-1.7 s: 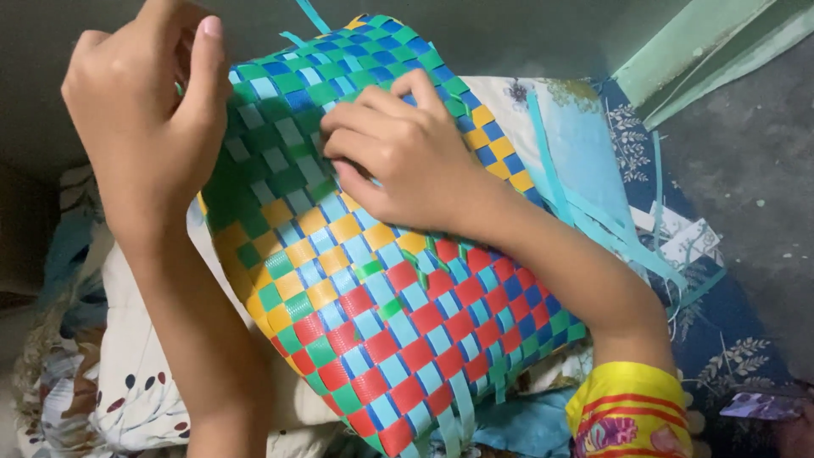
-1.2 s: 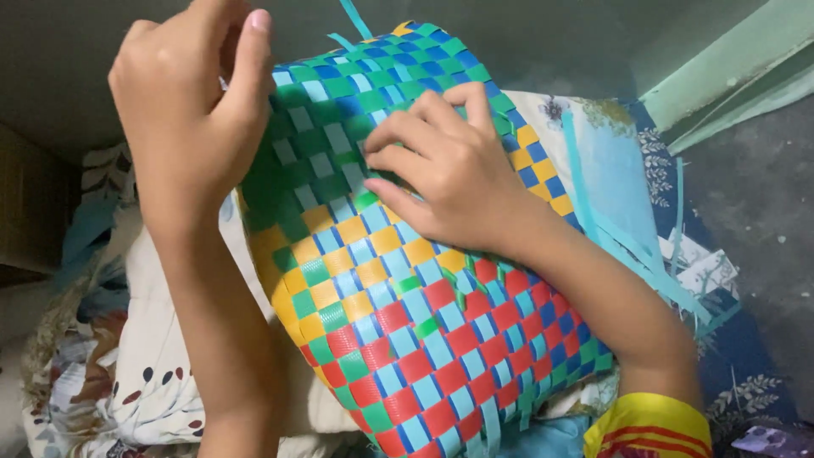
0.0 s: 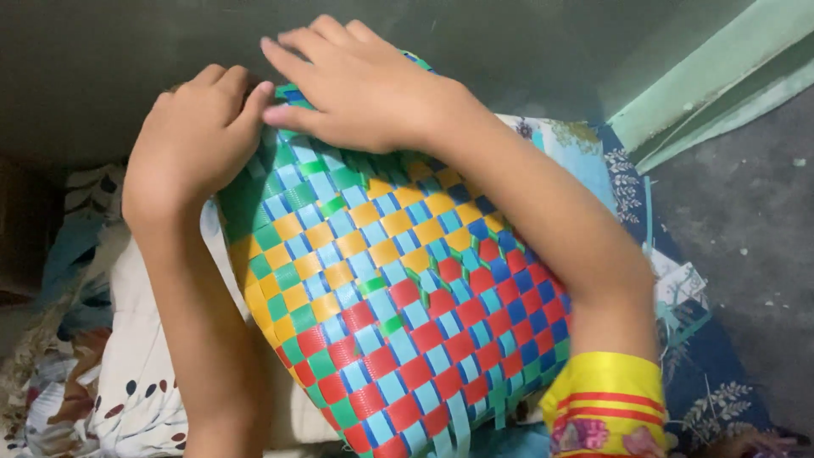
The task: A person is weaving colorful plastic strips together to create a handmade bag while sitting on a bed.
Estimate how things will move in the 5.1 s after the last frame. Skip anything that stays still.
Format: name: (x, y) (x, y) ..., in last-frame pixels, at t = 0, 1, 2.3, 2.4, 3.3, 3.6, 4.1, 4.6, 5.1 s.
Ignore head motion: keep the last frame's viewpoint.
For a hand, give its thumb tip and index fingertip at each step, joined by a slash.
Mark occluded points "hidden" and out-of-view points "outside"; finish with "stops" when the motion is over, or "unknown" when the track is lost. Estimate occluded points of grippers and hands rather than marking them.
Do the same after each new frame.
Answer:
multicolored woven plastic bag: (394, 261) (379, 258) (377, 251) (377, 251) (373, 257) stops
left hand: (266, 87)/(243, 118) (270, 88)/(246, 108) (237, 47)/(292, 74) (241, 47)/(293, 77) (242, 56)/(281, 75) stops
right hand: (269, 117)/(264, 44) (324, 162)/(288, 99) (319, 113)/(341, 69) (319, 129)/(337, 86) (321, 131)/(327, 115) (323, 136)/(332, 129) (309, 130)/(336, 127) (312, 125)/(329, 128) (322, 128)/(297, 119)

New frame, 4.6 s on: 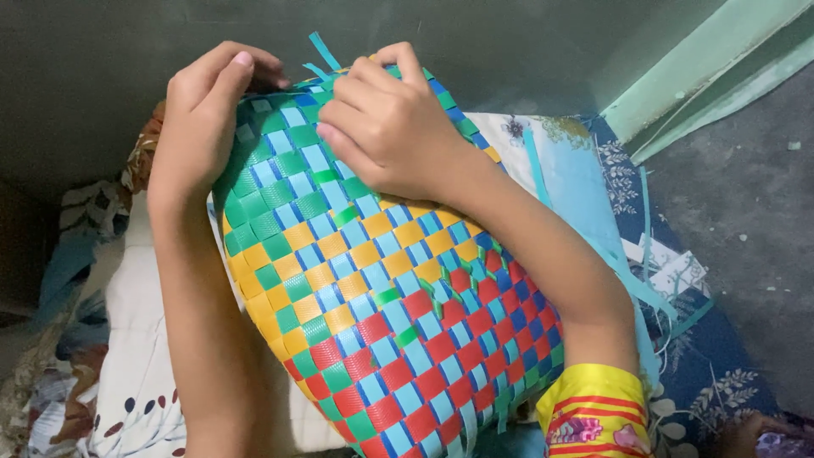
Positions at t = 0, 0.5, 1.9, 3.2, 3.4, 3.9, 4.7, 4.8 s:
multicolored woven plastic bag: (384, 261) (386, 259) (388, 265) (395, 256) (391, 252) (398, 259) (408, 314) (402, 307)
left hand: (245, 57)/(281, 71) (246, 55)/(281, 69) (246, 60)/(288, 70) (248, 61)/(280, 77) (247, 61)/(279, 71) (253, 60)/(277, 76) (356, 125)/(354, 123) (346, 114)/(347, 116)
right hand: (318, 124)/(334, 127) (327, 127)/(300, 119) (402, 88)/(334, 114) (350, 116)/(319, 112) (363, 124)/(322, 124) (369, 117)/(320, 80) (431, 118)/(425, 126) (408, 111)/(405, 89)

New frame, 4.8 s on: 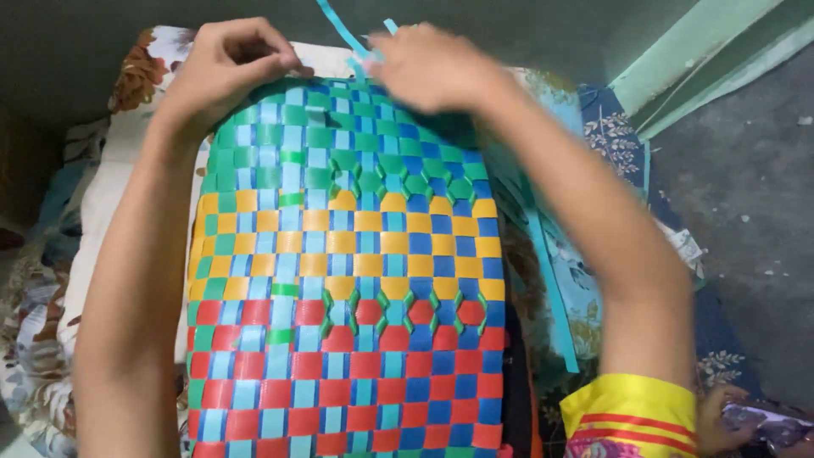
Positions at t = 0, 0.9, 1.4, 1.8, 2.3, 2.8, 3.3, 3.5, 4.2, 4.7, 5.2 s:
multicolored woven plastic bag: (347, 270) (360, 244) (363, 240) (364, 239) (361, 240) (361, 239) (362, 240) (361, 239) (356, 249) stops
left hand: (295, 62)/(299, 65) (302, 113)/(327, 110) (303, 107)/(298, 128) (300, 117)/(293, 141) (324, 86)/(330, 95) (334, 99)/(328, 102) (325, 93)/(311, 124) (331, 97)/(315, 123) (287, 120)/(327, 115) (244, 71)/(261, 52) (143, 118)/(145, 139)
right hand: (365, 64)/(371, 39) (377, 73)/(374, 80) (378, 69)/(375, 81) (376, 68)/(376, 79) (379, 73)/(374, 80) (378, 70)/(373, 77) (378, 72)/(373, 77) (377, 73)/(373, 81) (373, 67)/(368, 55) outside/(383, 447) (529, 392)/(537, 310)

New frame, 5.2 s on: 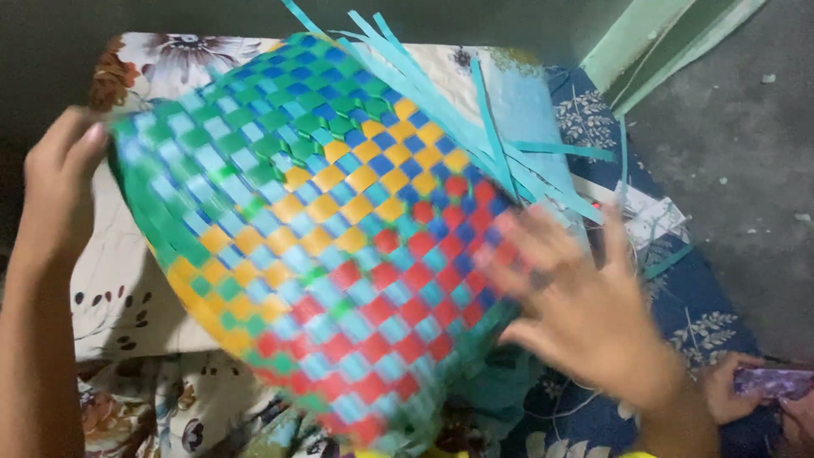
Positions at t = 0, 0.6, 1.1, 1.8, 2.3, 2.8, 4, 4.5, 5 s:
multicolored woven plastic bag: (318, 229) (356, 245) (362, 230) (314, 285) (273, 291) (273, 291) (342, 231) (334, 221) (325, 222)
left hand: (102, 130)/(107, 151) (176, 298)/(131, 271) (168, 271)/(168, 217) (238, 339)/(139, 247) (250, 356)/(248, 313) (306, 384)/(297, 305) (204, 181)/(247, 92) (200, 173)/(232, 74) (210, 177)/(235, 79)
right hand: (500, 345)/(482, 252) (401, 303)/(362, 216) (425, 233)/(423, 152) (99, 319)/(89, 293) (61, 403)/(113, 367) unknown

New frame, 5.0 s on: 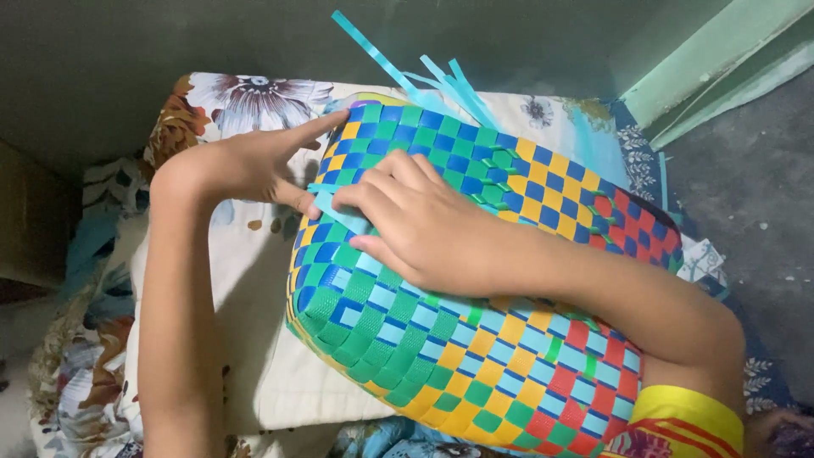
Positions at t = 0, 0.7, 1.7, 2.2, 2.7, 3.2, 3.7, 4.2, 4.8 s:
multicolored woven plastic bag: (471, 274) (469, 267) (479, 271) (532, 298) (522, 316) (556, 423) (556, 449) (546, 432) (444, 332)
left hand: (329, 215)/(346, 114) (298, 255)/(320, 195) (272, 235)/(258, 211) (343, 386)/(390, 311) outside/(566, 455) outside outside outside outside
right hand: (355, 247)/(337, 206) (346, 226)/(348, 223) (359, 234)/(355, 227) (685, 358)/(687, 310) (676, 399)/(659, 330) outside outside outside/(620, 408) (483, 452)/(492, 452)

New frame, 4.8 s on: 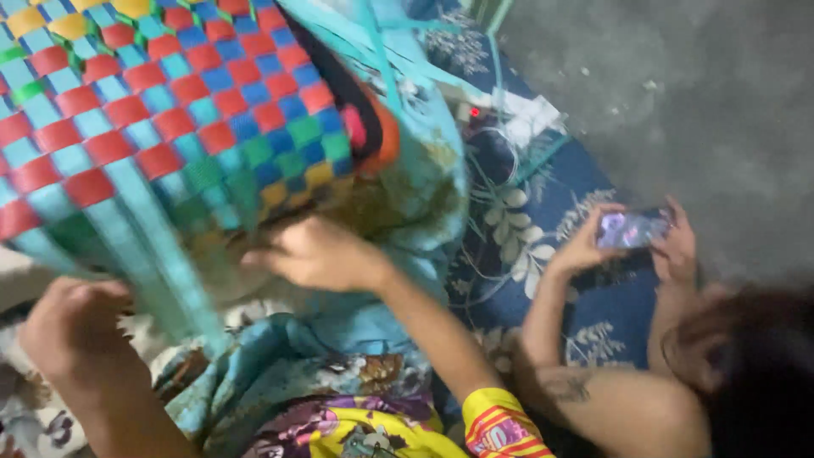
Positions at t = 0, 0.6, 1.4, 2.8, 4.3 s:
multicolored woven plastic bag: (159, 114) (118, 91) (125, 91) (132, 91) (160, 105)
left hand: (100, 293)/(128, 289) (7, 305)/(137, 265) (12, 315)/(125, 300) (19, 347)/(14, 325) (150, 289)/(148, 273)
right hand: (255, 254)/(289, 268) (243, 252)/(200, 300) (254, 233)/(190, 260) (461, 216)/(445, 210) (509, 173)/(494, 169)

